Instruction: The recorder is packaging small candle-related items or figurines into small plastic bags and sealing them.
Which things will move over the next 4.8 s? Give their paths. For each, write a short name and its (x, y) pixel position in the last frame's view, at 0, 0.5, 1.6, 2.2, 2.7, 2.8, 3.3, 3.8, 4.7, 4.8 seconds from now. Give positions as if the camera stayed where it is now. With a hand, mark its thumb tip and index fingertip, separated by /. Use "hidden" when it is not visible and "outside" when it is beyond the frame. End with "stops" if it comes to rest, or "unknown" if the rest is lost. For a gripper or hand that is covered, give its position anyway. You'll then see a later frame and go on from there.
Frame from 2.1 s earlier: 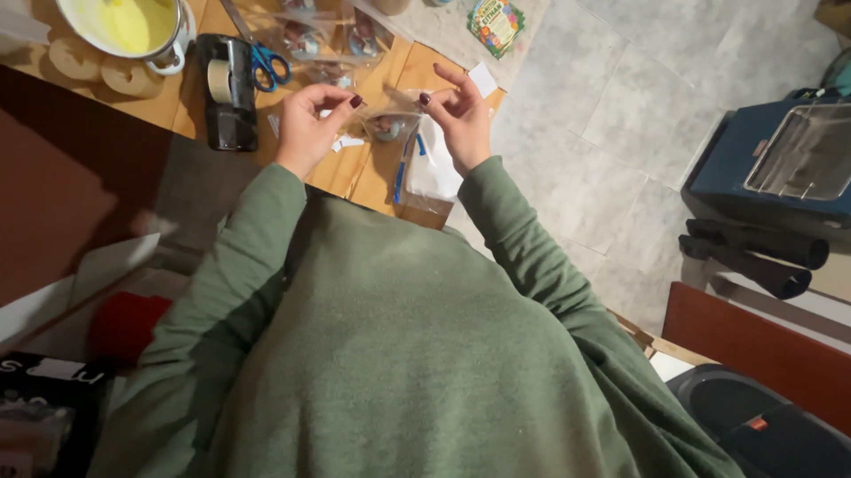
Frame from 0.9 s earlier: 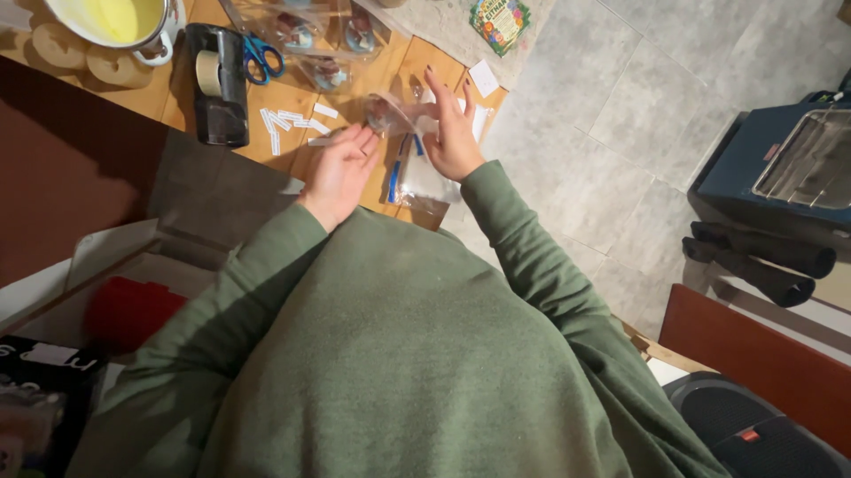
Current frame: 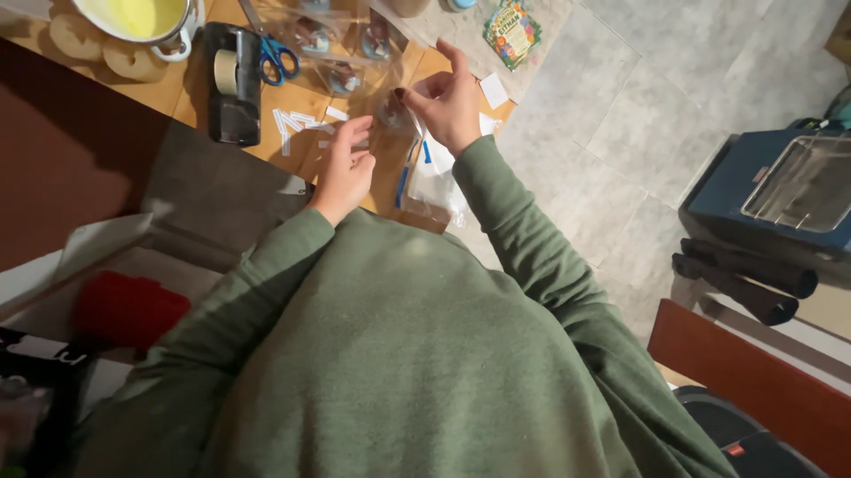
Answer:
clear plastic bag with figurine: (396, 112) (395, 113) (406, 142) (402, 141) (401, 137) (400, 137) (399, 137) (407, 141) (407, 149) (407, 149)
left hand: (367, 154)/(368, 116) (373, 158)/(370, 123) (405, 129)/(417, 109) (405, 148)/(424, 117) (408, 156)/(413, 108) (405, 158)/(413, 108) (401, 160)/(408, 104) (407, 169)/(419, 112) (411, 177)/(439, 122) (411, 179)/(438, 122)
right hand: (404, 91)/(441, 40) (439, 127)/(468, 87) (414, 162)/(437, 129) (407, 168)/(441, 125) (404, 171)/(437, 127) (402, 170)/(437, 127) (410, 169)/(439, 124) (433, 147)/(433, 150) (413, 155)/(414, 151) (412, 154)/(413, 150)

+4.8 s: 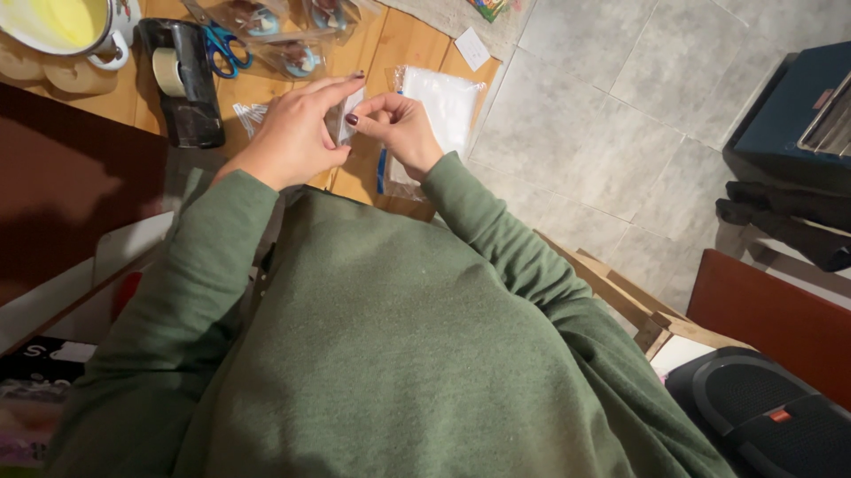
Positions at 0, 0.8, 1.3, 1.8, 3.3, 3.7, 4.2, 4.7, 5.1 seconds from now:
clear plastic bag with figurine: (344, 117) (348, 110) (352, 118) (350, 116) (333, 92) (302, 106) (298, 104) (354, 61) (378, 39)
left hand: (345, 151)/(362, 81) (350, 145)/(368, 69) (348, 151)/(372, 77) (346, 150)/(369, 77) (365, 121)/(325, 29) (283, 137)/(274, 97) (180, 183)/(182, 156) (150, 180)/(158, 154) (149, 160)/(157, 135)
right hand: (356, 121)/(358, 117) (356, 127)/(376, 138) (370, 102)/(391, 121) (363, 118)/(388, 132) (397, 112)/(400, 118) (330, 132)/(350, 99) (328, 102)/(324, 82) (365, 54)/(363, 51) (379, 27)/(379, 19)

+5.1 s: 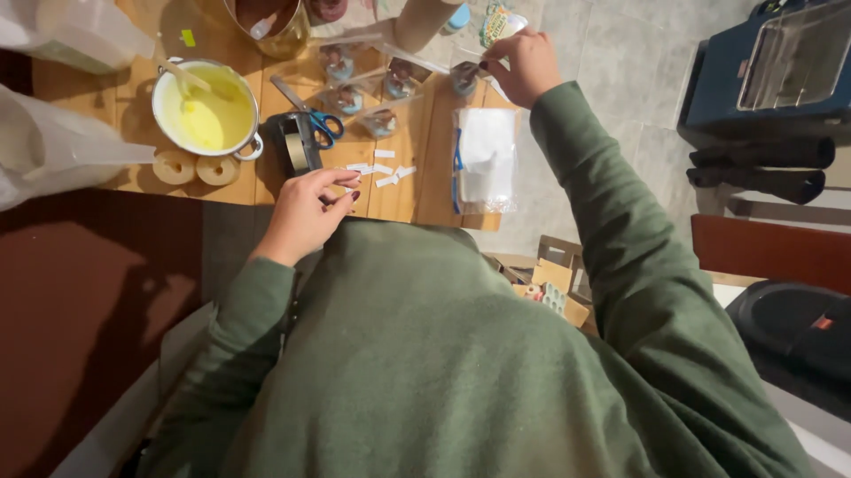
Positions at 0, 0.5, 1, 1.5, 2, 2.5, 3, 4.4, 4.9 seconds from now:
clear plastic bag with figurine: (465, 77) (454, 68) (443, 59) stops
clear plastic bag with figurine: (399, 80) (398, 80) (422, 119) (420, 117) (418, 118) (413, 136) (407, 158) (419, 158) (461, 118)
left hand: (351, 195)/(353, 175) (346, 183)/(353, 165) (359, 163)/(366, 148) (433, 75)/(424, 83) (439, 81)/(423, 87) (433, 90)/(432, 90) (417, 123)/(417, 129) (410, 151)/(422, 137) (452, 98)/(457, 76)
right hand: (488, 64)/(487, 58) (440, 72)/(437, 71) (462, 126)/(459, 125) (476, 104)/(469, 123) (469, 102)/(467, 116) (465, 126)/(464, 131) (469, 130)/(466, 127) (448, 126)/(444, 124) (492, 80)/(491, 55)

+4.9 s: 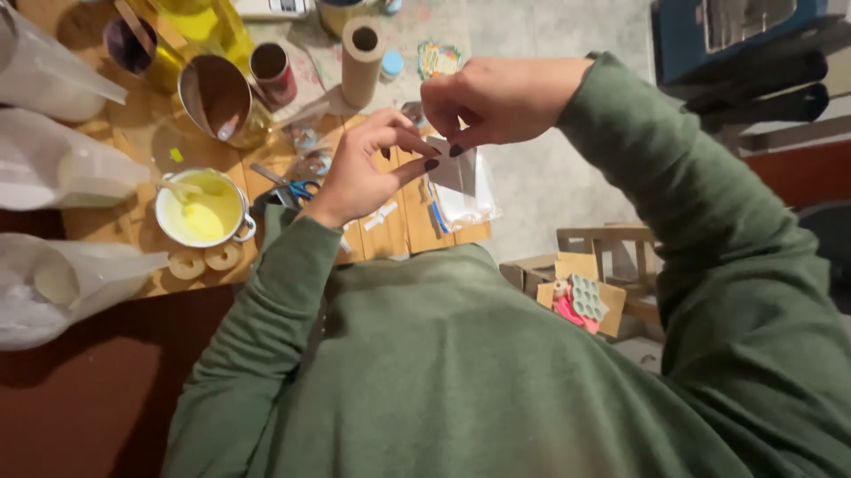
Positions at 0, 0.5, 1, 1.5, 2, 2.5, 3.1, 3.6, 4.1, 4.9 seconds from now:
clear plastic bag with figurine: (453, 167) (460, 146) (446, 149) (488, 98) (534, 105) (550, 97) (541, 105) (514, 112) (497, 100) (492, 95)
left hand: (431, 166)/(429, 149) (443, 151)/(447, 131) (439, 118)/(443, 115) (491, 56)/(494, 61) (524, 57)/(525, 59) (544, 45)/(536, 50) (545, 46)/(535, 49) (535, 53)/(519, 45) (464, 63)/(469, 59) (462, 62)/(452, 61)
right hand: (458, 144)/(450, 125) (453, 109)/(446, 84) (451, 97)/(451, 67) (548, 6)/outside (577, 59)/(565, 53) (604, 38)/(579, 46) (591, 40)/(572, 37) (576, 44)/(558, 42) (560, 37)/(547, 36) (546, 51)/(535, 48)

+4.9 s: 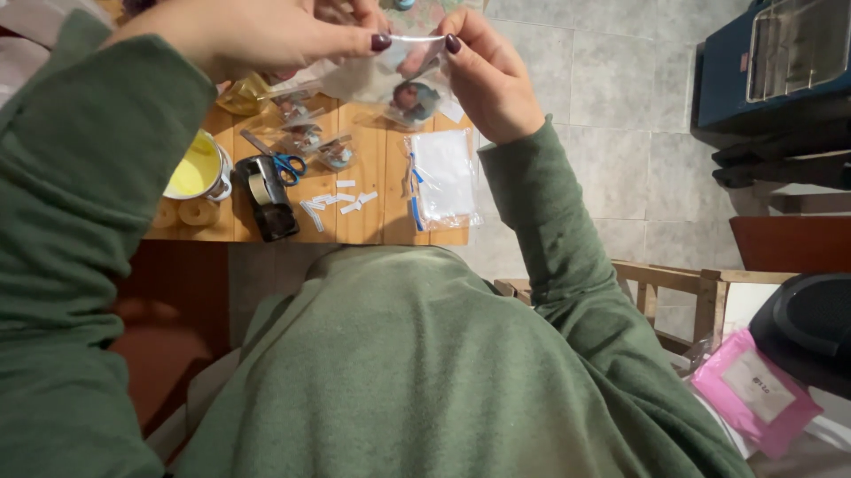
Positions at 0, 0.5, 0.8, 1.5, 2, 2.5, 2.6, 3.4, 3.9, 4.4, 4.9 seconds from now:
clear plastic bag with figurine: (406, 85) (394, 99) (412, 103) (412, 113) (405, 115) (411, 115) (425, 113) (418, 93) (407, 153) (405, 160) (405, 160)
left hand: (375, 46)/(372, 46) (392, 64)/(390, 38) (404, 72)/(396, 50) (405, 48)/(405, 57) (410, 54)/(415, 80) (385, 61)/(405, 61) (395, 71)/(416, 68) (399, 34)/(416, 38) (391, 124)/(403, 127) (387, 129)/(390, 117) (263, 174)/(265, 167)
right hand: (457, 49)/(447, 44) (440, 93)/(424, 77) (442, 69)/(432, 79) (429, 114)/(439, 74) (431, 105)/(465, 60) (456, 92)/(447, 99) (469, 81)/(461, 90) (457, 74)/(458, 75) (428, 144)/(434, 147) (434, 141)/(443, 134) (571, 82)/(570, 75)

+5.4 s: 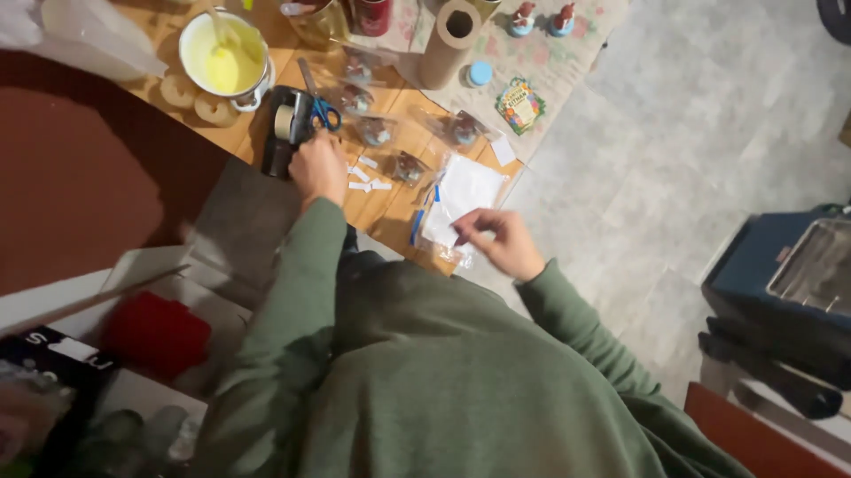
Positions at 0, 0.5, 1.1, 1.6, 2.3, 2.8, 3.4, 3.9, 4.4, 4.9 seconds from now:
clear plastic bag with figurine: (461, 129) (461, 129) (461, 129) (461, 129) (480, 125) stops
blue-handled scissors: (318, 104) (334, 131) (354, 278) (515, 203) (512, 159) (511, 160) (509, 156) (508, 156) stops
left hand: (336, 140)/(328, 140) (339, 147)/(333, 157) (389, 277)/(381, 278) (409, 145)/(416, 127) (439, 126)/(455, 112) (441, 123)/(456, 111) (442, 133)/(458, 107) (445, 134)/(461, 109) stops
right hand: (465, 227)/(460, 226) (450, 270)/(445, 269) (416, 269)/(401, 262) (527, 205)/(524, 206) (524, 177)/(518, 176) (521, 178)/(516, 176) (519, 178)/(522, 180) (518, 177)/(519, 180) stops

